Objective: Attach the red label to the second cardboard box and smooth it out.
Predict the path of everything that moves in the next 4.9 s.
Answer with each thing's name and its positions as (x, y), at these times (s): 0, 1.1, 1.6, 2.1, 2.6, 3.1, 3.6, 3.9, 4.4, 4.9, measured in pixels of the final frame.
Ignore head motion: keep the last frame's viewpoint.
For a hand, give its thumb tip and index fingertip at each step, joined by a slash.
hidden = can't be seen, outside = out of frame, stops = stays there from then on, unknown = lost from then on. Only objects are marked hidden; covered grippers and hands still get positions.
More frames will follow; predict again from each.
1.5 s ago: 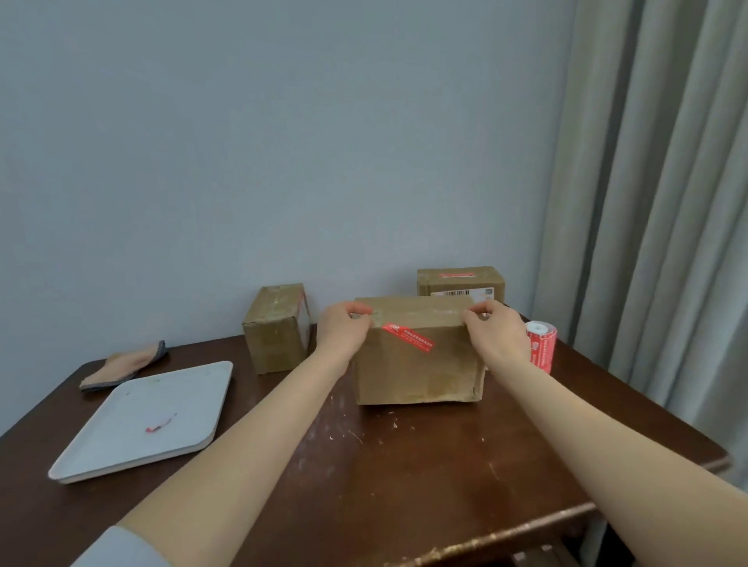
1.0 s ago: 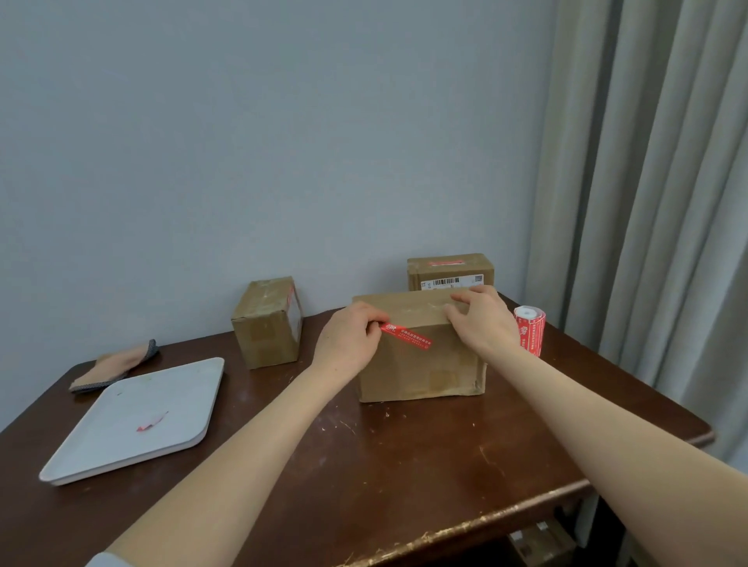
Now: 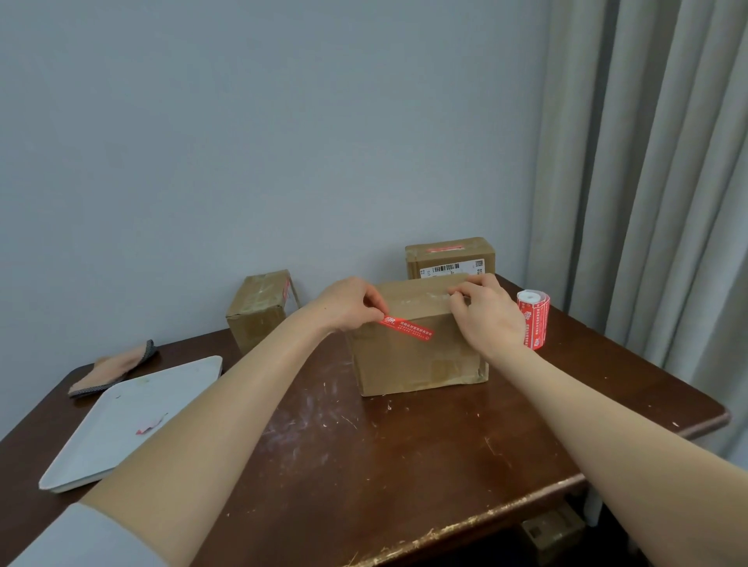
right hand: (457, 289)/(450, 290) (457, 289)/(451, 290) (458, 288)/(451, 290) (459, 289)/(451, 288) (458, 289)/(450, 288) (459, 289)/(451, 290) (459, 290)/(450, 292) (456, 290)/(450, 290) (455, 291)/(453, 307) (454, 292)/(454, 305)

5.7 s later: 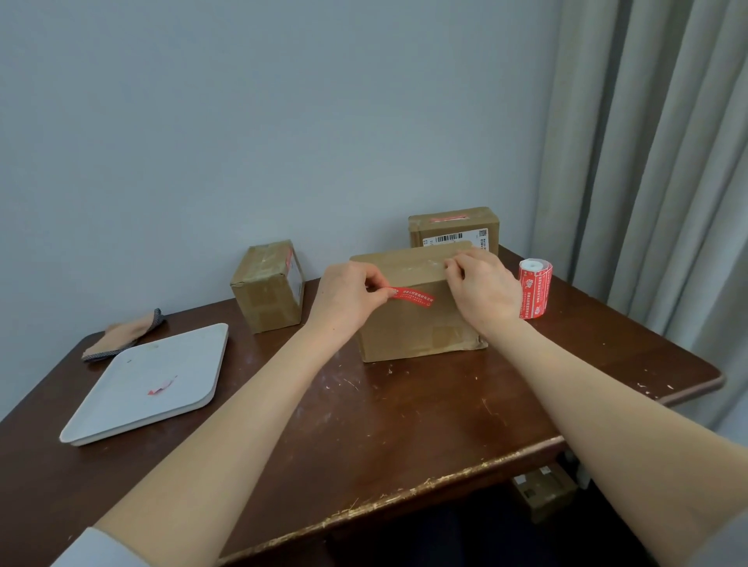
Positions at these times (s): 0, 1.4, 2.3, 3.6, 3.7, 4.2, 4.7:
red label: (411, 296) (414, 299) (405, 242) (410, 235) (409, 239) (409, 259) (411, 264)
left hand: (397, 288)/(390, 289) (400, 295)/(394, 296) (382, 235)/(376, 245) (388, 239)/(386, 236) (388, 242)/(381, 231) (388, 252)/(387, 261) (388, 261)/(381, 268)
right hand: (457, 258)/(456, 275) (456, 257)/(454, 271) (458, 205)/(458, 217) (429, 229)/(435, 239) (428, 233)/(434, 242) (431, 253)/(445, 257) (437, 252)/(450, 250)

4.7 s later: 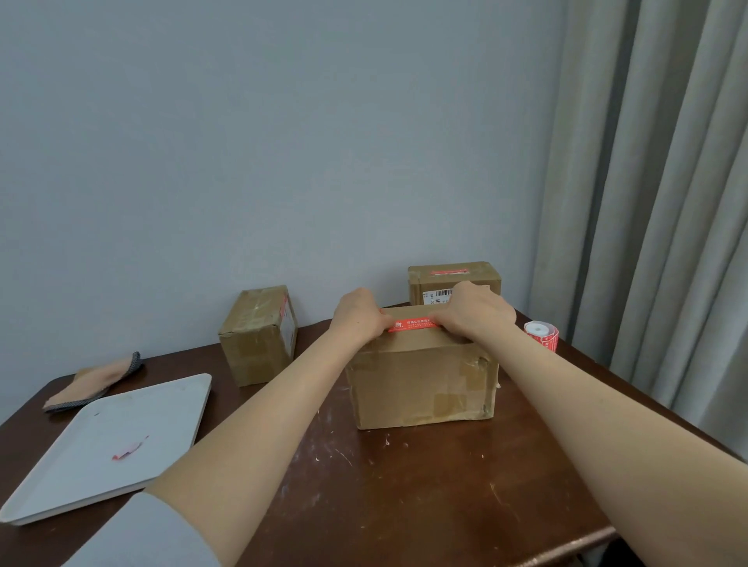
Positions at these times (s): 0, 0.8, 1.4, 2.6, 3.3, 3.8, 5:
left hand: (388, 320)/(381, 326) (404, 321)/(406, 294) (414, 364)/(391, 312) (428, 369)/(414, 311) (419, 369)/(399, 320) (426, 352)/(413, 311) (412, 361)/(394, 316)
right hand: (440, 313)/(453, 311) (444, 304)/(427, 297) (424, 324)/(430, 325) (422, 322)/(411, 315) (427, 322)/(429, 331) (425, 323)/(410, 316) (445, 317)/(448, 322)

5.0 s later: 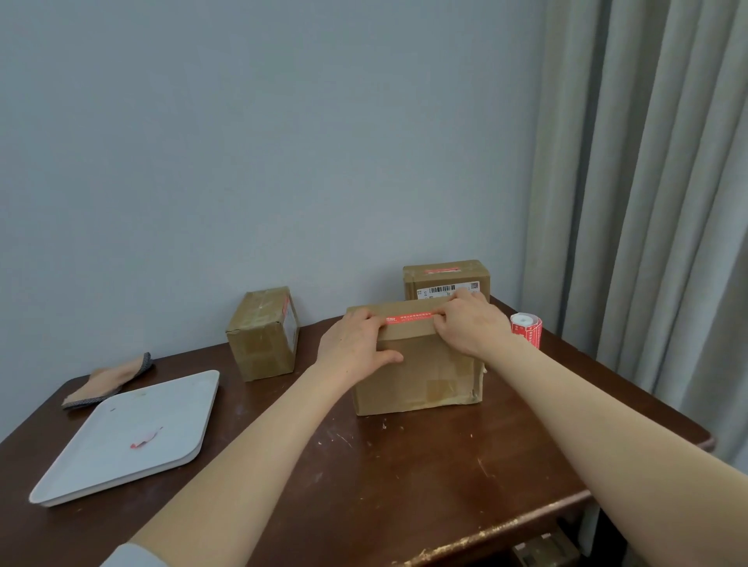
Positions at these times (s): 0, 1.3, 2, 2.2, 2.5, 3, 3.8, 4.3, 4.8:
large cardboard box: (416, 357) (401, 338) (391, 318) (397, 333) (399, 350) (403, 352) (396, 356) (400, 351) (400, 351)
left hand: (406, 349)/(389, 310) (341, 316)/(344, 317) (344, 288)/(343, 296) (341, 297)/(344, 302) (343, 312)/(350, 322) (342, 324)/(350, 321) (334, 344)/(334, 337) (334, 340)/(337, 333) (339, 339)/(341, 336)
right hand: (435, 309)/(440, 315) (452, 300)/(461, 311) (440, 289)/(441, 280) (449, 287)/(451, 279) (450, 309)/(449, 307) (449, 305)/(445, 302) (390, 310)/(397, 320) (400, 313)/(406, 323) (404, 311)/(410, 326)

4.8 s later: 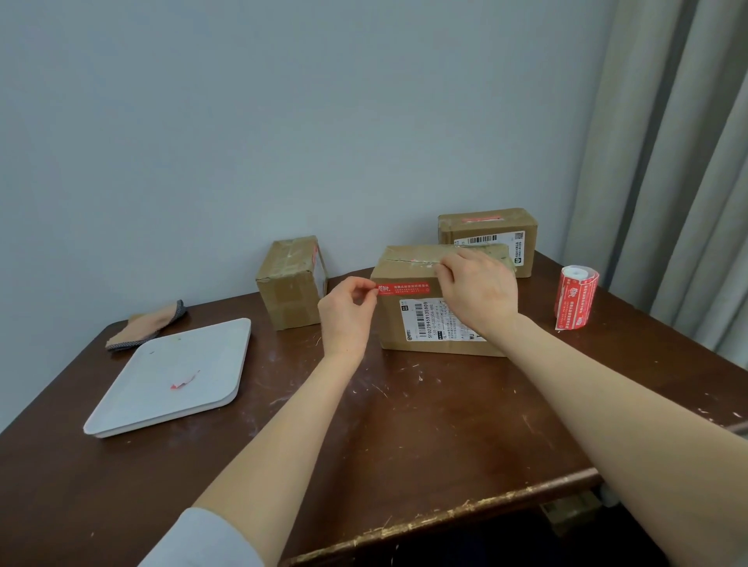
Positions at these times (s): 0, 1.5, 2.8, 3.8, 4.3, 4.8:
left hand: (374, 288)/(376, 284) (375, 291)/(379, 291) (381, 287)/(382, 291) (382, 288)/(381, 291) (386, 285)/(371, 278) (389, 282)/(386, 289)

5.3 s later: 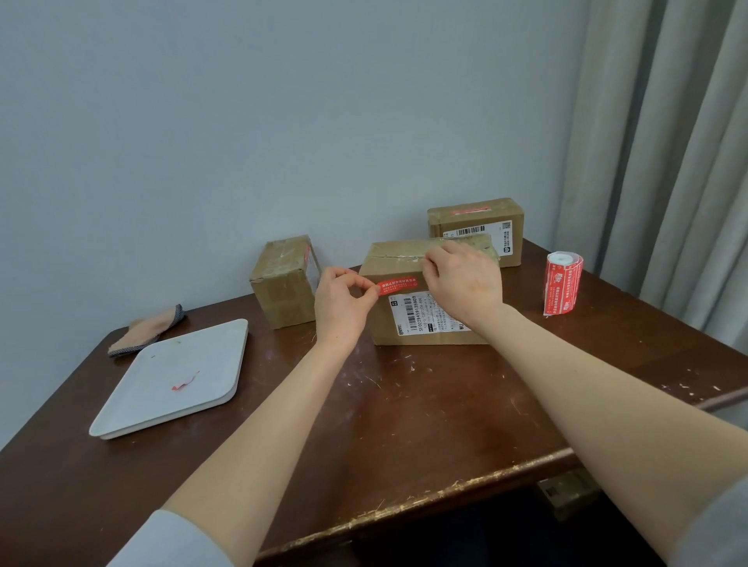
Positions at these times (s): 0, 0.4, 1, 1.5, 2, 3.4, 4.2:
red label: (396, 285) (397, 285) (396, 287) (391, 292) (404, 243) (409, 227) (395, 252)
left hand: (378, 284)/(376, 291) (377, 286)/(376, 291) (375, 287)/(375, 290) (371, 286)/(369, 292) (388, 244)/(384, 248) (391, 230)/(389, 231) (382, 248)/(375, 246)
right hand: (429, 252)/(434, 259) (429, 252)/(434, 260) (428, 253)/(434, 262) (429, 254)/(433, 263) (444, 234)/(436, 227) (430, 220)/(427, 230) (415, 246)/(435, 248)

